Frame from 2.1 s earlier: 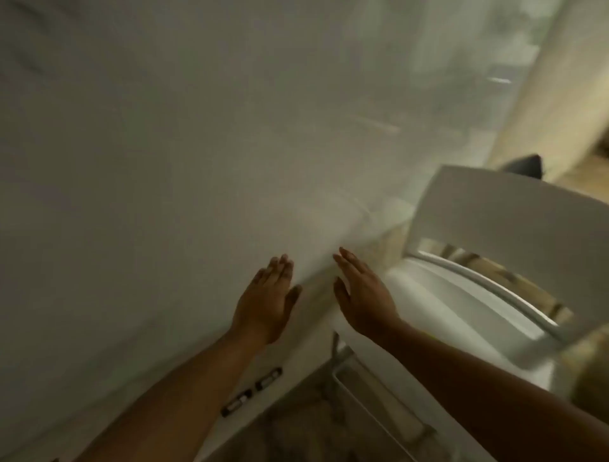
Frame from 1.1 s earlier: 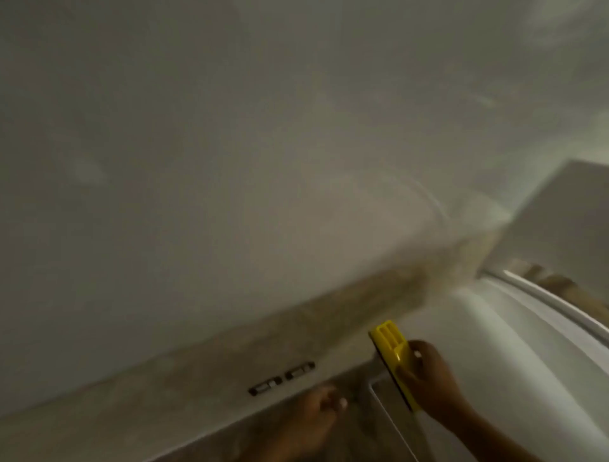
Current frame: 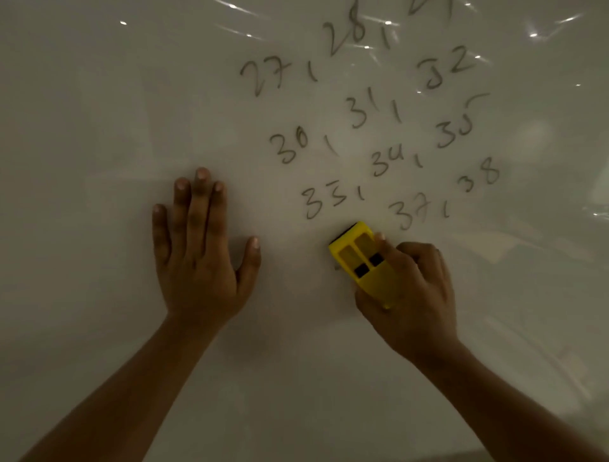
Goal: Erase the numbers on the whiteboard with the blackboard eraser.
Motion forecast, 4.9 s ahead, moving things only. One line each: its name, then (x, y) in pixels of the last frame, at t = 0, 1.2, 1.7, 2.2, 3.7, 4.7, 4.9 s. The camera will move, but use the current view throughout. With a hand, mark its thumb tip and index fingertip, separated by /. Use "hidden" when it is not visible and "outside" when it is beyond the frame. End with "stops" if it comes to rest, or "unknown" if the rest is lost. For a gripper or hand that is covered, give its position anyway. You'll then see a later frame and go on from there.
yellow blackboard eraser: (376, 274) (418, 262) (463, 206) (512, 144) (304, 241) (353, 156) (445, 111)
left hand: (244, 232)/(203, 181) (213, 158)/(162, 95) unknown
right hand: (353, 293)/(372, 245) (418, 269)/(430, 225) unknown

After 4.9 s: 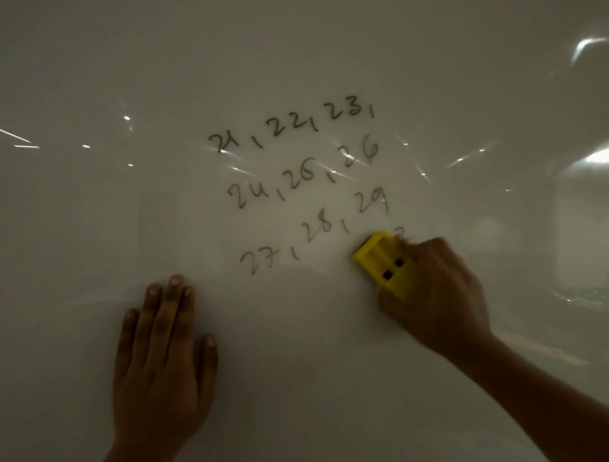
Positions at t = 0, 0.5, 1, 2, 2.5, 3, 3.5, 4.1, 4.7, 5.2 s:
yellow blackboard eraser: (400, 276) (418, 252) (381, 322) (285, 307) (323, 247) (301, 213) (236, 230) (394, 167) (353, 120) (296, 149)
left hand: (202, 331)/(176, 287) (205, 331)/(178, 290) (177, 265)/(135, 211) (155, 242)/(109, 188) (156, 244)/(110, 188) (156, 245)/(110, 189) (156, 248)/(111, 192) stops
right hand: (381, 292)/(398, 248) (393, 281)/(411, 244) (374, 344)/(381, 307) (275, 329)/(279, 271) (300, 263)/(325, 218) (275, 216)/(309, 171) (233, 248)/(242, 189) (371, 168)/(399, 124) (328, 127)/(356, 80) (278, 165)/(298, 125)

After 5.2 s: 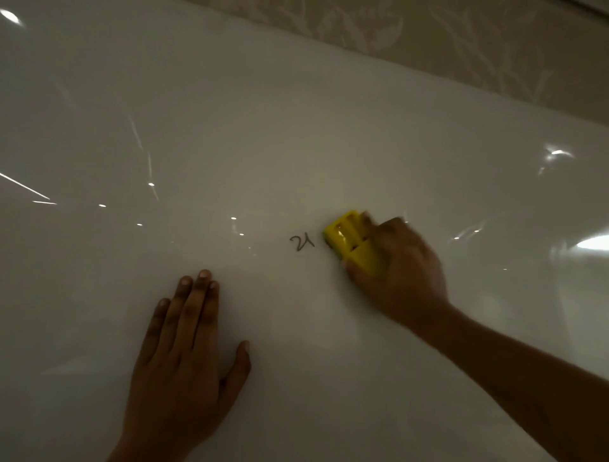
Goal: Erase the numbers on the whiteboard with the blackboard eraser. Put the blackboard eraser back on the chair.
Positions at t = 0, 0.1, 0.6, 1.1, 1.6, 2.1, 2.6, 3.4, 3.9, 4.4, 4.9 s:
yellow blackboard eraser: (364, 252) (347, 272) (347, 228) (368, 413) outside (448, 407) (464, 234) (292, 228) outside outside hidden
left hand: (235, 339)/(202, 284) (234, 339)/(201, 283) (233, 342)/(203, 285) (215, 332)/(202, 286) (209, 336)/(200, 289) (208, 337)/(196, 287) (206, 339)/(195, 293) (202, 343)/(198, 293) (235, 452)/(220, 392) outside outside
right hand: (349, 266)/(364, 232) (346, 273)/(356, 236) (330, 234)/(346, 201) (365, 392)/(350, 344) outside (447, 439)/(447, 388) (444, 227)/(465, 191) (278, 245)/(279, 197) outside outside unknown

